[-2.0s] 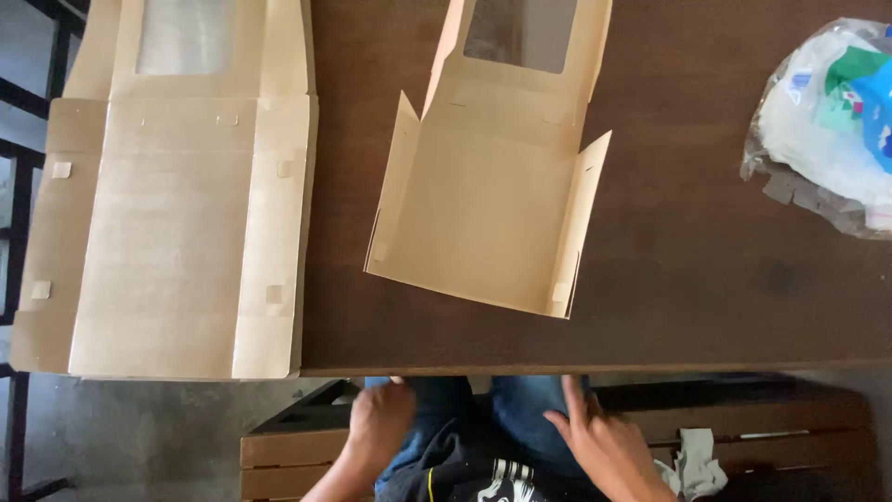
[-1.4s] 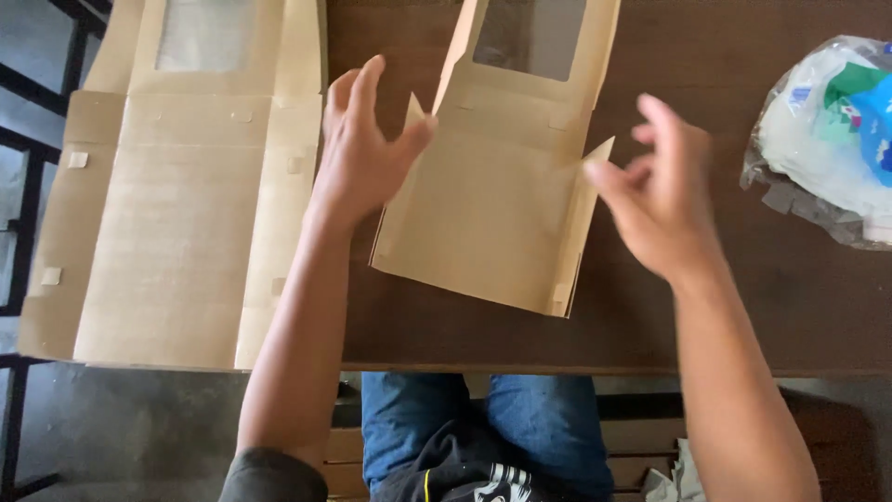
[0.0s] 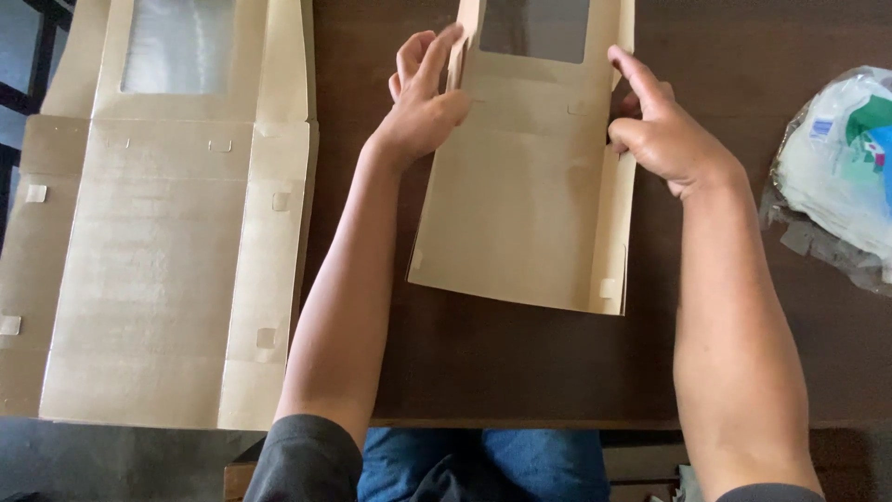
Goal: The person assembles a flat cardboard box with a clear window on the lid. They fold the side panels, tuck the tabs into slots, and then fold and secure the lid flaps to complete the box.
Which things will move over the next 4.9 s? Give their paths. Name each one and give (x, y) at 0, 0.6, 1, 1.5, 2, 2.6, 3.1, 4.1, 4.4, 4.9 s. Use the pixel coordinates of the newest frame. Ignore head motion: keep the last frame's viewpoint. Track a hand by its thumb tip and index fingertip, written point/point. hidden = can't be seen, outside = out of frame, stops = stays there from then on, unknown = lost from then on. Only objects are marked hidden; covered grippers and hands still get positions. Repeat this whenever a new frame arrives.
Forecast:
brown cardboard box with window lid: (527, 151) (523, 149) (529, 155) (522, 160) (520, 160) (510, 140) (510, 146) (504, 148) stops
left hand: (448, 108)/(464, 35) (467, 95)/(484, 47) (467, 63)/(458, 98) (435, 75)/(410, 40) (432, 83)/(449, 68) (425, 81)/(437, 65) (421, 118)/(436, 101) (559, 192)/(550, 158) (611, 158)/(591, 140) (626, 162)/(606, 132)
right hand: (619, 133)/(610, 52) (620, 134)/(599, 66) (635, 132)/(614, 85) (647, 131)/(624, 113) (654, 122)/(630, 110) (610, 145)/(599, 115) (606, 145)/(592, 121) (596, 143)/(594, 112) (598, 144)/(595, 124) (599, 140)/(600, 124)

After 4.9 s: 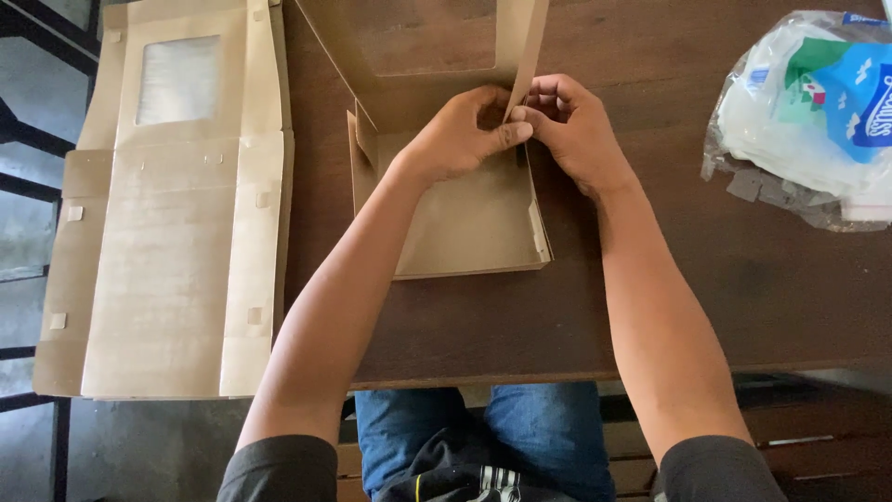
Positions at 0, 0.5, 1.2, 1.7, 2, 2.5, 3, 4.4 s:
left hand: (533, 124)/(527, 103) (524, 121)/(530, 114) (534, 124)/(535, 122) (533, 123)/(534, 128) (532, 121)/(530, 124) (521, 120)/(534, 120) (518, 120)/(520, 128) (539, 118)/(540, 128)
right hand: (514, 109)/(517, 96) (548, 67)/(519, 69) (550, 93)/(546, 91) (541, 114)/(543, 133) (565, 115)/(578, 133) (558, 120)/(578, 128) (558, 119)/(583, 125) (539, 98)/(555, 124)

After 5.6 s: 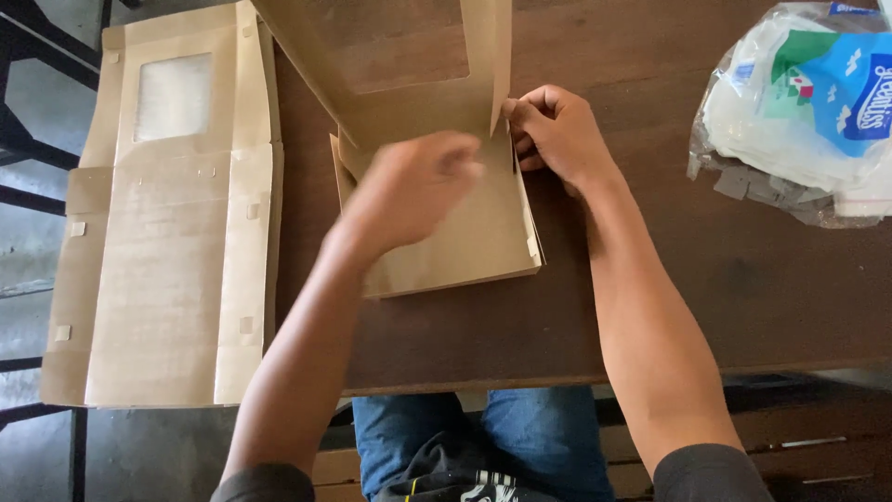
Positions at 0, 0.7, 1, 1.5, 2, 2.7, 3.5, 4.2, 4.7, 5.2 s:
brown cardboard box with window lid: (428, 146) (426, 155) (413, 157) (408, 152) (450, 154) stops
left hand: (466, 169)/(474, 173) (336, 150)/(339, 136) (332, 156)/(343, 146) (352, 158)/(367, 146) (378, 148)/(384, 133) (365, 157)/(366, 154) (360, 167)/(363, 151) (367, 160)/(366, 151) (358, 157)/(369, 151) (369, 152)/(378, 145)
right hand: (504, 102)/(513, 121) (528, 92)/(539, 88) (512, 235)/(516, 250) (353, 148)/(346, 155) (380, 162)/(381, 156) (396, 158)/(396, 166) (403, 154)/(400, 165) (386, 162)/(390, 169) (381, 160)/(386, 156) (378, 161)/(378, 151)

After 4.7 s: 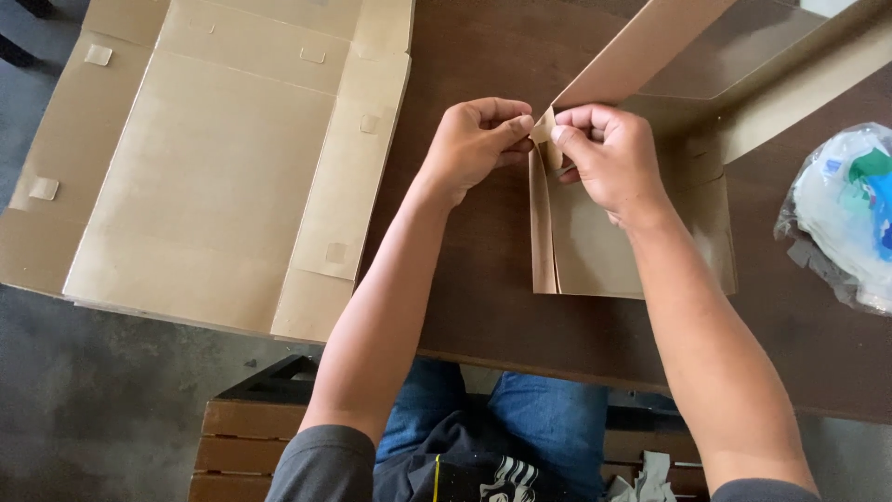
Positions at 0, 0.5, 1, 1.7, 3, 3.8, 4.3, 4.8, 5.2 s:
brown cardboard box with window lid: (634, 153) (634, 152) (634, 152) (632, 153) (624, 160) (622, 146) stops
left hand: (531, 117)/(529, 114) (546, 117)/(544, 111) (559, 126)/(549, 118) (555, 129)/(553, 116) (537, 143)/(530, 131) (530, 134)/(523, 132) (514, 136)/(509, 141) (506, 139)/(498, 140) (503, 151)/(503, 142)
right hand: (556, 130)/(556, 127) (554, 130)/(550, 119) (566, 125)/(556, 126) (563, 131)/(549, 133) (684, 206)/(673, 193) (699, 185)/(690, 180) (697, 175)/(689, 180) stops

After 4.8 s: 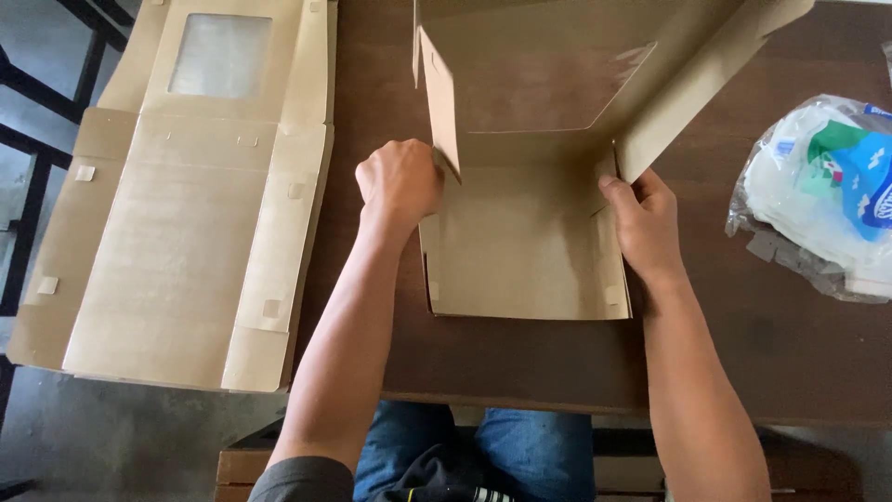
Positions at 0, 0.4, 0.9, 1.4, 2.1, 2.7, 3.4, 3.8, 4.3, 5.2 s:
brown cardboard box with window lid: (530, 167) (531, 165) (532, 166) (532, 166) (533, 164) (525, 168) (527, 162) (524, 155) (511, 140) (489, 148)
left hand: (423, 181)/(419, 183) (422, 193)/(424, 184) (425, 184)/(428, 180) (424, 184)/(423, 191) (447, 177)/(434, 159) (477, 208)/(428, 118) (473, 197)/(443, 127) (472, 182)/(435, 112) (451, 160)/(427, 89) (384, 84)/(375, 9)
right hand: (607, 187)/(605, 194) (609, 184)/(608, 195) (609, 184)/(607, 189) (604, 182)/(600, 187) (599, 179)/(606, 188) (607, 159)/(615, 157) (604, 141)/(623, 159) (607, 140)/(624, 159) (571, 110)/(601, 128) outside

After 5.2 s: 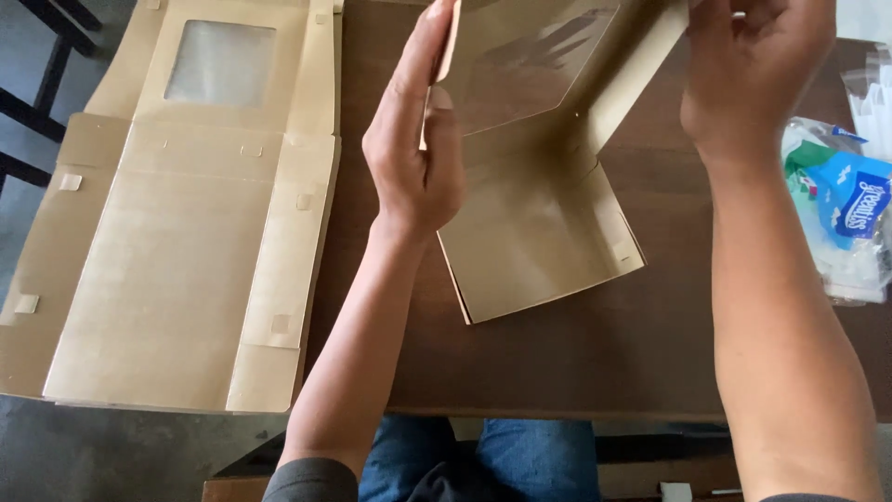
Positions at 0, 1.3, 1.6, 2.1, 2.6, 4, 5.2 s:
brown cardboard box with window lid: (524, 160) (535, 126) (542, 124) (541, 120) (537, 118) (552, 116) (577, 121)
left hand: (428, 96)/(437, 24) (433, 33)/(411, 34) (458, 34)/(453, 19) (435, 40)/outside (427, 83)/(454, 21) (520, 61)/outside (556, 109)/(519, 26)
right hand: outside (747, 15)/(741, 15) (750, 14)/(743, 2) (744, 55)/outside (733, 43)/outside (790, 85)/(767, 88) (587, 85)/(589, 94)

